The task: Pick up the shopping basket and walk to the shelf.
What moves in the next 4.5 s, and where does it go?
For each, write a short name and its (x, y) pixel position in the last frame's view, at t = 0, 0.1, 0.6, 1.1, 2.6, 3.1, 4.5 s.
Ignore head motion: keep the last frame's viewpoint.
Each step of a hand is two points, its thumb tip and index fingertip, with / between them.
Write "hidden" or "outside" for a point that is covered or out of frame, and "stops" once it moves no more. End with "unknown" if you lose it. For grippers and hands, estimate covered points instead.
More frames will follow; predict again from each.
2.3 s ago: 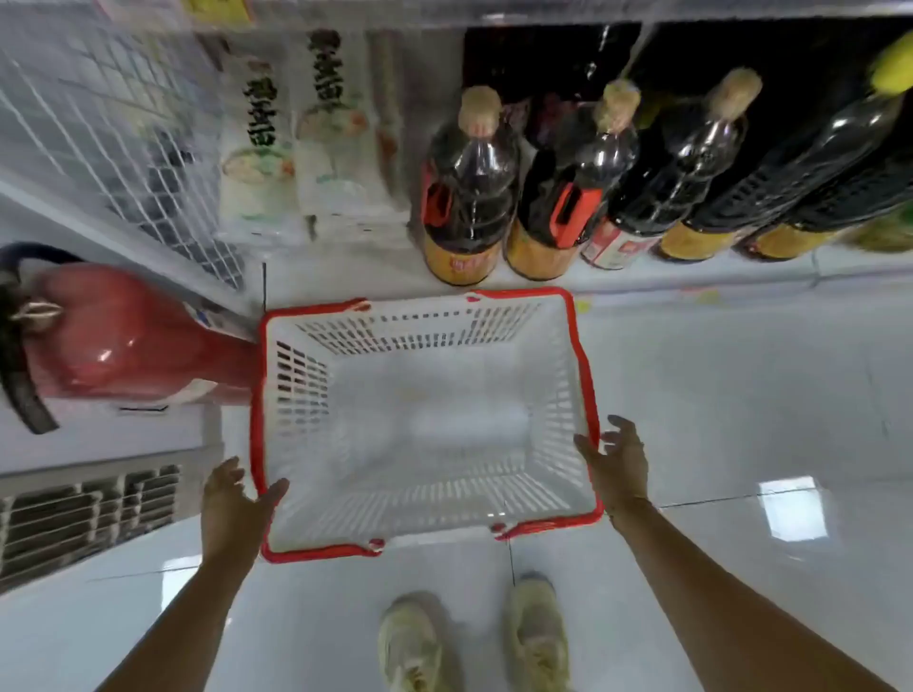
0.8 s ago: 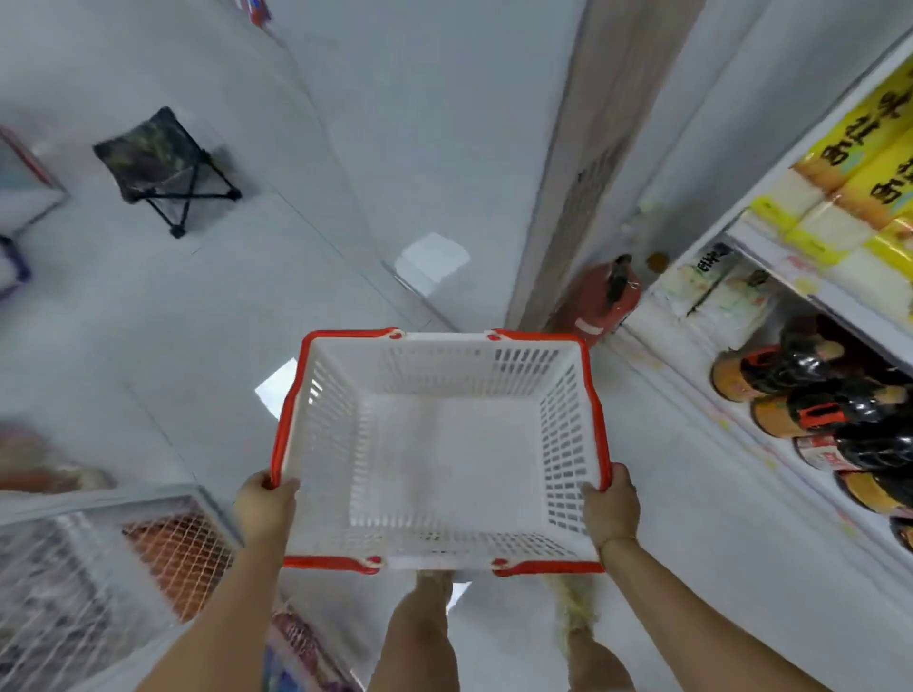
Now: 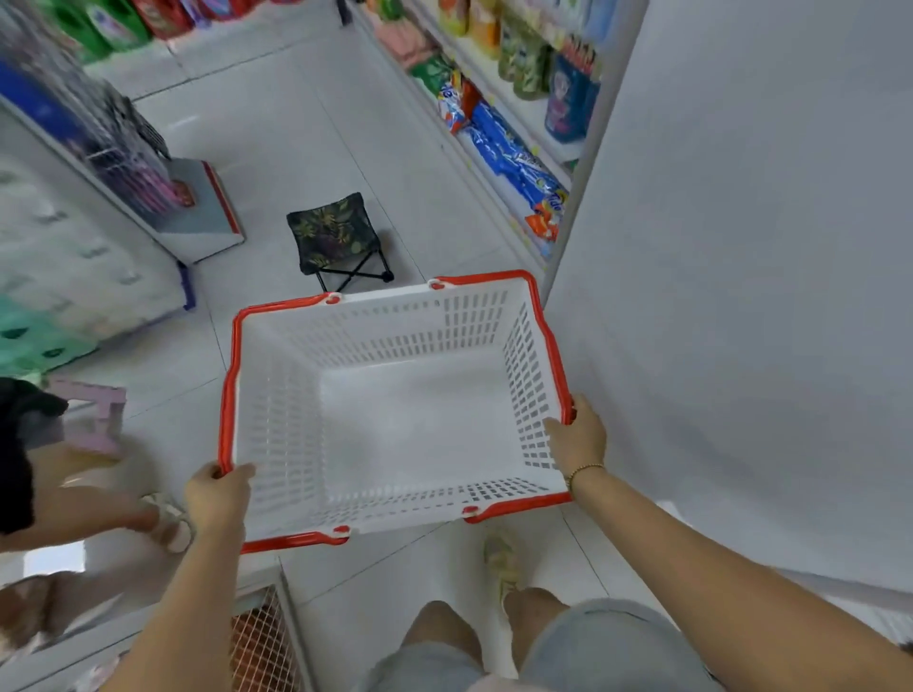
white shopping basket with red handles: (399, 414) (387, 377) (340, 226) (363, 98) (404, 2) (414, 66) (442, 200)
left hand: (254, 467)/(244, 462) (246, 432)/(238, 432) (215, 246)/(205, 249) (257, 106)/(248, 113) outside (364, 25)/(364, 28) (415, 174)/(417, 176)
right hand: (556, 421)/(552, 403) (540, 380)/(538, 366) (463, 243)/(467, 234) (462, 107)/(470, 104) (442, 58)/(458, 62) (436, 115)/(450, 124) (461, 243)/(468, 244)

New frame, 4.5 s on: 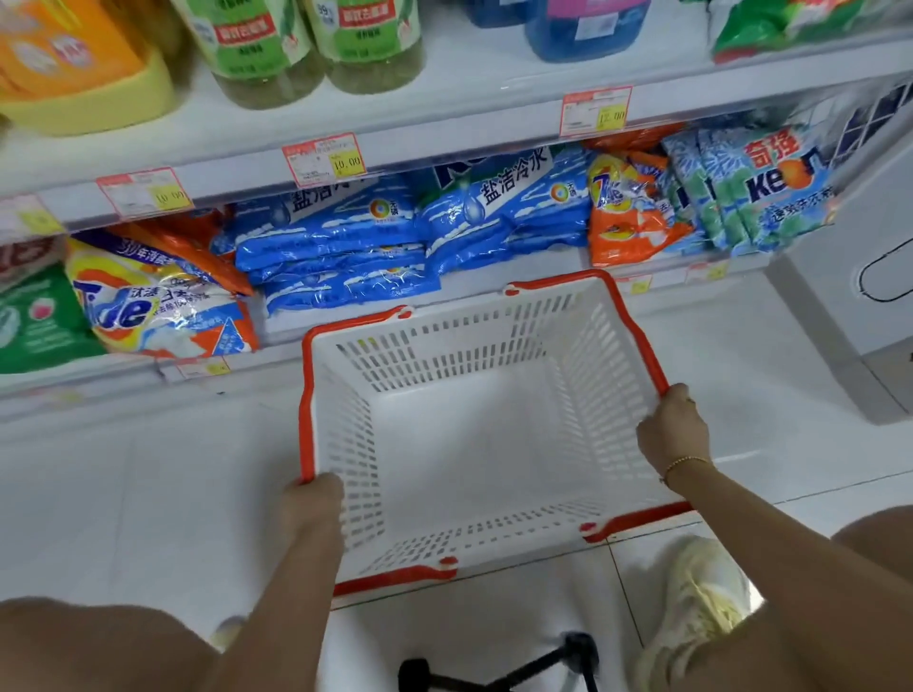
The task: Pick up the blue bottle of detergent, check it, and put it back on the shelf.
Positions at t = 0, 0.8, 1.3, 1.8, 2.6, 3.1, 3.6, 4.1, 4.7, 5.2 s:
white shopping basket with red handles: (478, 435) (493, 353) stops
blue detergent pump bottle: (585, 23) (585, 23) outside outside outside outside (560, 158) (551, 78) (361, 31) outside
left hand: (337, 488)/(339, 483) (515, 81)/(481, 63) outside outside outside outside (558, 246)/(538, 53) (617, 239)/outside outside unknown
right hand: (664, 423)/(666, 406) (786, 69)/(773, 78) outside outside (580, 40)/outside outside (589, 239)/(622, 129) (611, 203)/outside (444, 273)/outside (448, 85)/outside

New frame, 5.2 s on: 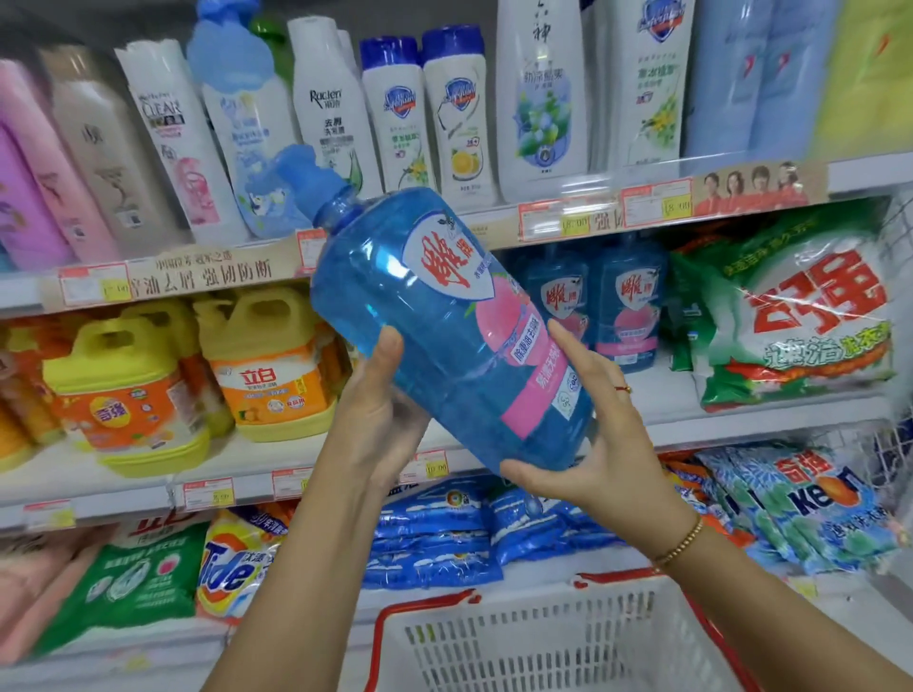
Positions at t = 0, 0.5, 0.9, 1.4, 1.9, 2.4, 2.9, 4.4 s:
blue detergent pump bottle: (449, 331) (455, 334) (435, 355) (477, 344) (448, 356) (428, 343) (463, 349) (898, 470)
left hand: (409, 320)/(429, 293) (437, 379)/(444, 323) (441, 365)/(411, 325) (464, 380)/(433, 320) (456, 405)/(445, 335) (417, 369)/(407, 312) (436, 390)/(427, 333) outside/(808, 416)
right hand: (505, 469)/(545, 327) (572, 399)/(509, 365) (502, 457)/(526, 337) (573, 400)/(566, 338) (573, 399)/(551, 356) (499, 480)/(549, 342) (611, 395)/(513, 389) outside/(873, 441)

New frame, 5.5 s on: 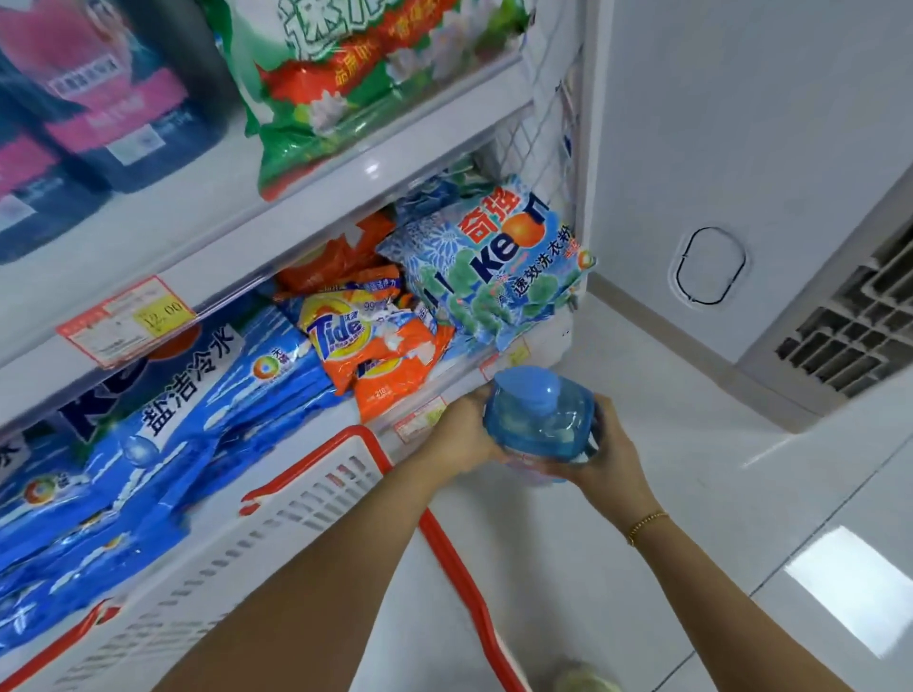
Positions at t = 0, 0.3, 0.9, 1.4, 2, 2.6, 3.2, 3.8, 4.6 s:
blue detergent pump bottle: (539, 421) (540, 411) (517, 423) stops
blue detergent pump bottle: (107, 86) (107, 86) (107, 86) (137, 47) (156, 106) (101, 158) outside outside outside
left hand: (518, 448)/(515, 403) (484, 419)/(501, 374) outside outside outside/(12, 168) outside unknown
right hand: (532, 466)/(567, 398) (544, 452)/(572, 393) outside outside outside/(6, 5) outside unknown

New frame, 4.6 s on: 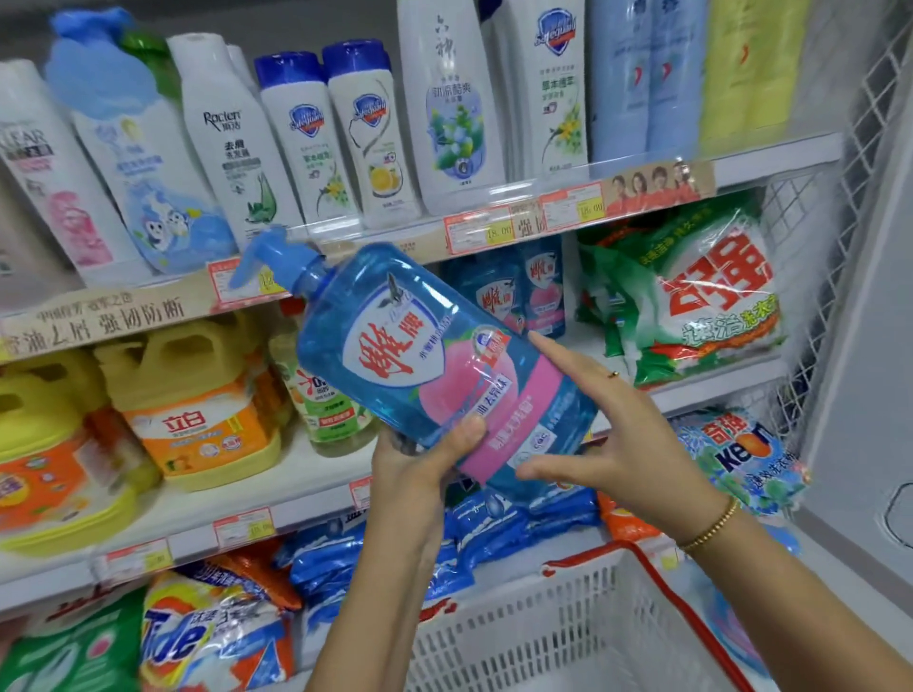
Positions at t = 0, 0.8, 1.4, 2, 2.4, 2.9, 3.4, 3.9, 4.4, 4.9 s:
blue detergent pump bottle: (445, 371) (386, 350) (371, 386) (378, 378) (374, 409) (363, 388) (394, 362) (427, 400) (546, 469) outside
left hand: (502, 428)/(448, 371) (380, 416)/(371, 332) (368, 434)/(344, 359) (325, 411)/(336, 344) (319, 433)/(359, 350) (333, 386)/(323, 336) (348, 391)/(347, 339) (379, 407)/(323, 327) (443, 407)/(425, 356) (661, 378)/(625, 400)
right hand: (512, 468)/(526, 333) (502, 441)/(494, 338) (547, 392)/(472, 356) (500, 427)/(479, 368) (530, 394)/(439, 418) (436, 511)/(504, 348) (470, 473)/(519, 353) (511, 465)/(477, 423) (618, 444)/(554, 436) outside/(874, 512)

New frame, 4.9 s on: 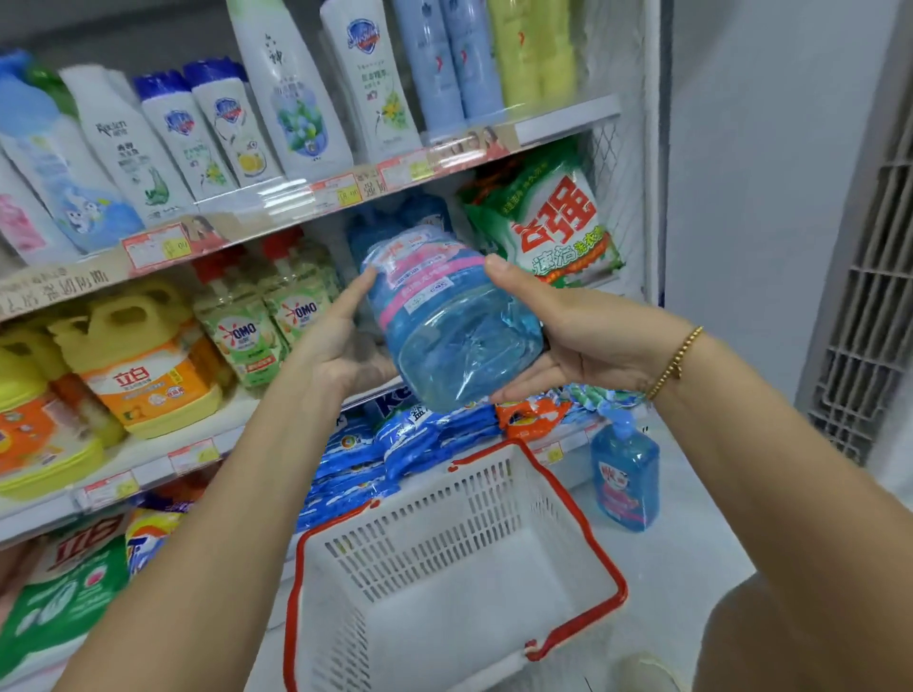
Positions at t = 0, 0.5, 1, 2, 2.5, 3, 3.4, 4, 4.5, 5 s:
blue detergent pump bottle: (449, 314) (590, 318) (672, 372) (698, 470) (685, 465) (645, 429) stops
blue detergent pump bottle: (374, 233) (374, 233) (374, 233) (374, 233) (374, 233) (374, 233) (384, 265) (402, 265) (409, 258) (369, 306)
left hand: (389, 266)/(415, 298) (563, 256)/(546, 263) (662, 388)/(636, 319) (635, 446)/(624, 405) (630, 447)/(618, 403) (441, 296)/(435, 282) (400, 277)/(377, 270) (414, 274)/(393, 275) (412, 273)/(415, 275) (385, 365)/(376, 328)
right hand: (483, 265)/(459, 309) (635, 406)/(583, 365) (689, 375)/(669, 300) (686, 475)/(720, 447) (677, 481)/(699, 457) (521, 289)/(526, 294) (455, 312)/(474, 315) (443, 304)/(452, 289) (443, 272)/(451, 277) (425, 393)/(430, 328)

